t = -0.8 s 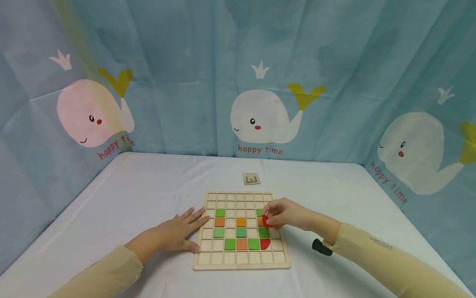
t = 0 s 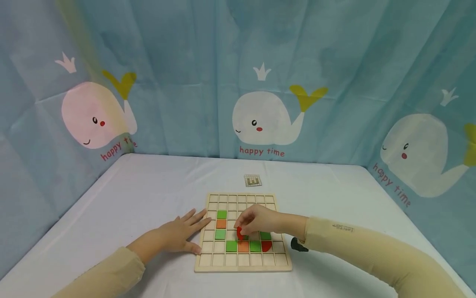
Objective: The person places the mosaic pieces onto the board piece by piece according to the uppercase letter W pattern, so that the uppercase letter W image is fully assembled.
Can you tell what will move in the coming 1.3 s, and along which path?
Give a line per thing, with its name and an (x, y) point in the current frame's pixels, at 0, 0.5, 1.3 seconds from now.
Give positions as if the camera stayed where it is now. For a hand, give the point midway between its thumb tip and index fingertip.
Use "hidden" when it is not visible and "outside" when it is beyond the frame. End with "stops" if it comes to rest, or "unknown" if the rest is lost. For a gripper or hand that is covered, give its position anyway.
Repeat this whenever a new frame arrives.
red quarter-circle mosaic piece: (241, 233) (224, 239) hidden
right hand: (233, 234) (217, 240) unknown

